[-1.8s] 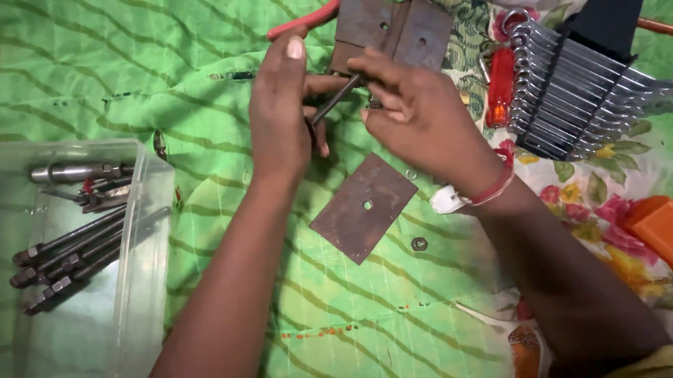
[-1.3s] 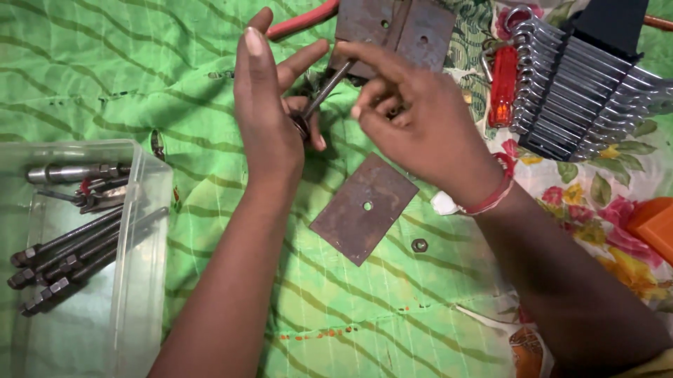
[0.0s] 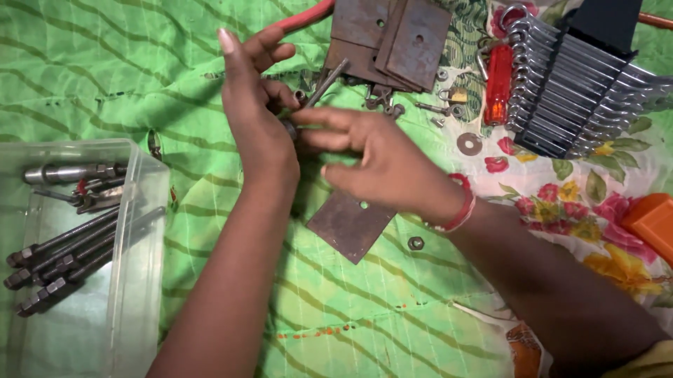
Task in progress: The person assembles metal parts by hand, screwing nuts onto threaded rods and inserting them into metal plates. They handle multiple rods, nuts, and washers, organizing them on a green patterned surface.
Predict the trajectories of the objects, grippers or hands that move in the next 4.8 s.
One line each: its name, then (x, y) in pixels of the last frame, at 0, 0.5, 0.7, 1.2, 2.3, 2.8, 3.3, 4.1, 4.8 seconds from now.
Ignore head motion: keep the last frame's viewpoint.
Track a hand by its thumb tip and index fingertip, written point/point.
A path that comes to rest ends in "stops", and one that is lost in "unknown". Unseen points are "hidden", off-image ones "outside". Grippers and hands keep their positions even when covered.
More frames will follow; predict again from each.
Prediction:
long threaded bolt: (320, 91) (346, 92) (362, 97) (364, 86) (386, 124) (380, 119) (359, 123) (309, 87) (286, 60)
stack of rusty metal plates: (389, 41) (389, 41) (389, 41) (389, 41) (389, 41) (389, 41) (389, 41) (389, 41) outside
large rusty washer: (469, 144) (469, 144) (469, 144) (469, 144) (445, 117) (426, 116) hidden hidden hidden
left hand: (218, 34)/(279, 34) (287, 34)/(322, 45) (313, 26)/(338, 35) (339, 74)/(333, 102) (376, 129)/(378, 117) (374, 127)/(372, 118) (346, 100)/(357, 99) (299, 80)/(298, 85) (266, 74)/(273, 75)
right hand: (328, 174)/(293, 115) (334, 157)/(305, 117) (345, 128)/(317, 102) (472, 61)/(453, 50) (460, 111)/(432, 97) (438, 120)/(425, 97) (379, 187)/(369, 115) (419, 120)/(416, 79) outside

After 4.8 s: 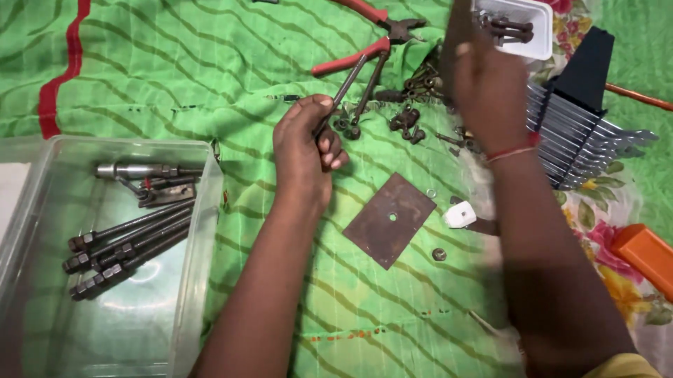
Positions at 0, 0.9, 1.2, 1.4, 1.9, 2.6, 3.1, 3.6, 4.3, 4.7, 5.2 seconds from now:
long threaded bolt: (342, 94) (319, 93) (272, 80) (285, 84) (283, 88) (290, 85) (302, 89) (339, 102) (356, 106) (373, 116) (361, 114)
stack of rusty metal plates: (455, 47) (342, 58) stops
large rusty washer: hidden hidden (279, 101) (287, 100) (286, 102) (291, 102) (298, 109) hidden hidden (344, 136) (337, 134)
small ring washer: hidden hidden hidden hidden hidden hidden hidden hidden (464, 128) (412, 87) (385, 92)
left hand: (323, 105)/(328, 106) (300, 107)/(309, 100) (260, 105)/(272, 93) (257, 105)/(277, 92) (261, 107)/(277, 109) (262, 105)/(283, 113) (271, 103)/(291, 119) (309, 101)/(321, 124) (328, 110)/(344, 111) (347, 99)/(351, 124) (328, 90)/(344, 116)
right hand: (462, 49)/(466, 34) (437, 53)/(427, 11) (518, 34)/outside (455, 56)/(439, 42) (395, 89)/(424, 9) (581, 24)/(482, 4) (604, 15)/(555, 11) (525, 30)/(508, 28) (480, 134)/(482, 126) (428, 91)/(421, 90) (411, 95)/(413, 92)

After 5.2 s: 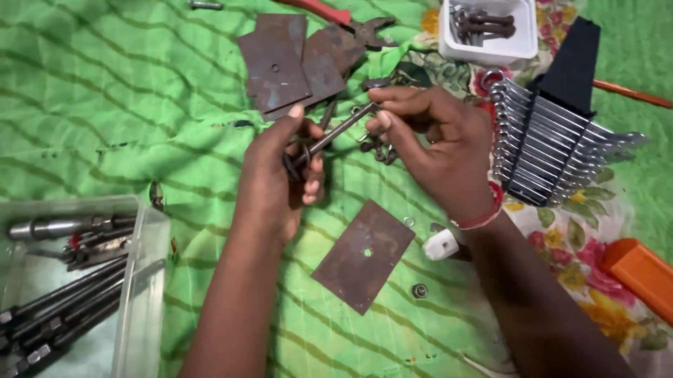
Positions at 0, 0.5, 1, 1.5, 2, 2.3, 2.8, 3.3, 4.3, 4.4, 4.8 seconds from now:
long threaded bolt: (331, 136) (339, 135) (345, 146) (356, 156) (294, 121) (293, 130) (292, 144) (304, 138) (376, 166) (374, 166) (373, 172)
large rusty washer: (306, 156) (308, 161) (310, 165) (317, 172) hidden hidden hidden hidden hidden hidden hidden
small ring washer: (356, 111) (374, 103) (380, 116) (371, 148) hidden hidden hidden hidden hidden hidden hidden
steel hex nut: (420, 291) (420, 291) (420, 291) (420, 291) (420, 291) (420, 291) hidden hidden (471, 173) stops
dark hex nut: hidden hidden hidden hidden hidden outside outside outside (423, 152) (422, 153) (419, 165)
left hand: (291, 109)/(313, 136) (297, 110)/(303, 153) (302, 115)/(322, 147) (313, 116)/(320, 161) (275, 106)/(310, 115) (250, 121)/(269, 145) (258, 117)/(292, 133) (287, 129)/(311, 120) (360, 165)/(363, 160) (360, 167)/(361, 162) (363, 174)/(361, 168)
right hand: (387, 114)/(388, 109) (390, 107)/(388, 95) (393, 119)/(398, 116) (368, 155)/(369, 138) (393, 209)/(406, 200) (409, 295)/(423, 266) (396, 339)/(383, 337) outside (420, 166)/(433, 154) (422, 168)/(435, 149) (423, 156)/(418, 169)

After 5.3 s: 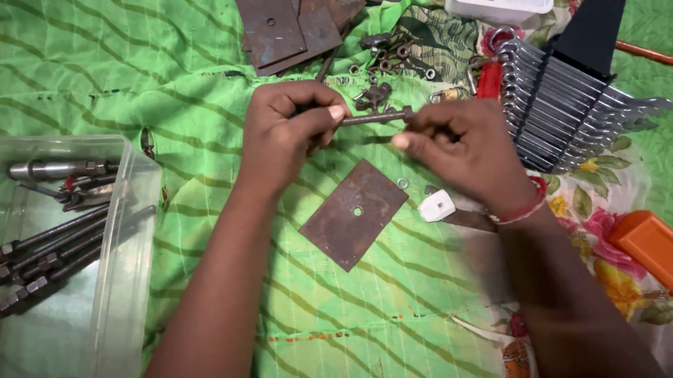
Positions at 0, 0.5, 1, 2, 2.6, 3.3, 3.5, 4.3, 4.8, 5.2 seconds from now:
dark hex nut: (407, 114) (409, 121) (401, 121) (399, 118) (393, 114) (392, 113) (390, 119) (386, 123) (384, 123) (382, 131)
left hand: (338, 110)/(345, 112) (341, 114)/(346, 116) (341, 111)/(346, 115) (337, 109)/(342, 113) (317, 107)/(333, 110) (304, 57)/(304, 115) (306, 58)/(312, 116) (290, 47)/(297, 122) (281, 37)/(300, 121) (296, 52)/(291, 124)
right hand: (397, 139)/(410, 141) (412, 113)/(411, 119) (415, 115)/(410, 133) (407, 116)/(402, 109) (393, 124)/(396, 102) (393, 125)/(392, 109) (417, 114)/(399, 135) (403, 108)/(392, 120) (382, 131)/(392, 115) (375, 145)/(391, 130)

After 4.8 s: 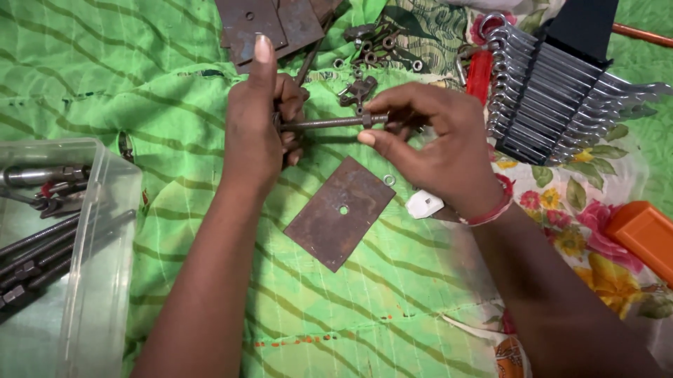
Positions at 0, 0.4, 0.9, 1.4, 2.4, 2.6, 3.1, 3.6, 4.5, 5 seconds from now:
long threaded bolt: (331, 123) (332, 128) (337, 141) (332, 139) (330, 132) (321, 125) (327, 121) (330, 138) (335, 128) (331, 131)
dark hex nut: (367, 120) (366, 128) (361, 136) (356, 143) (352, 133) (341, 124) (349, 120) (350, 139) (357, 128) (357, 131)
left hand: (253, 35)/(280, 120) (271, 50)/(272, 124) (295, 60)/(283, 130) (300, 61)/(283, 124) (290, 65)/(293, 124) (277, 59)/(284, 116) (286, 55)/(296, 97) (298, 65)/(304, 108) (303, 60)/(297, 121) (310, 57)/(289, 121)
right hand: (361, 129)/(374, 112) (354, 144)/(374, 127) (360, 137)/(375, 148) (359, 129)/(372, 152) (382, 145)/(394, 93) (375, 146)/(391, 98) (367, 170)/(386, 106) (347, 156)/(371, 80) (354, 155)/(364, 86) (349, 138)/(363, 125)

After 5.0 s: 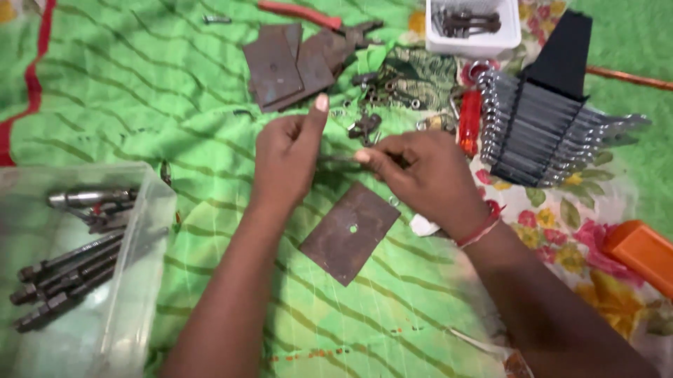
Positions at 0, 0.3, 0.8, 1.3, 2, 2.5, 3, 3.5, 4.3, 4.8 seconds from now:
left hand: (322, 101)/(305, 154) (322, 102)/(302, 153) (324, 104)/(301, 155) (325, 104)/(304, 155) (330, 105)/(307, 158) (328, 106)/(307, 158) (330, 108)/(308, 159) (333, 108)/(312, 159) (337, 111)/(312, 161) (337, 113)/(312, 161)
right hand: (356, 165)/(368, 155) (353, 177)/(375, 172) (355, 174)/(376, 175) (354, 177)/(375, 175) (357, 170)/(373, 174) (356, 173)/(374, 173) (354, 169)/(374, 171) (355, 172)/(376, 171) (356, 173)/(369, 167) (354, 173)/(362, 166)

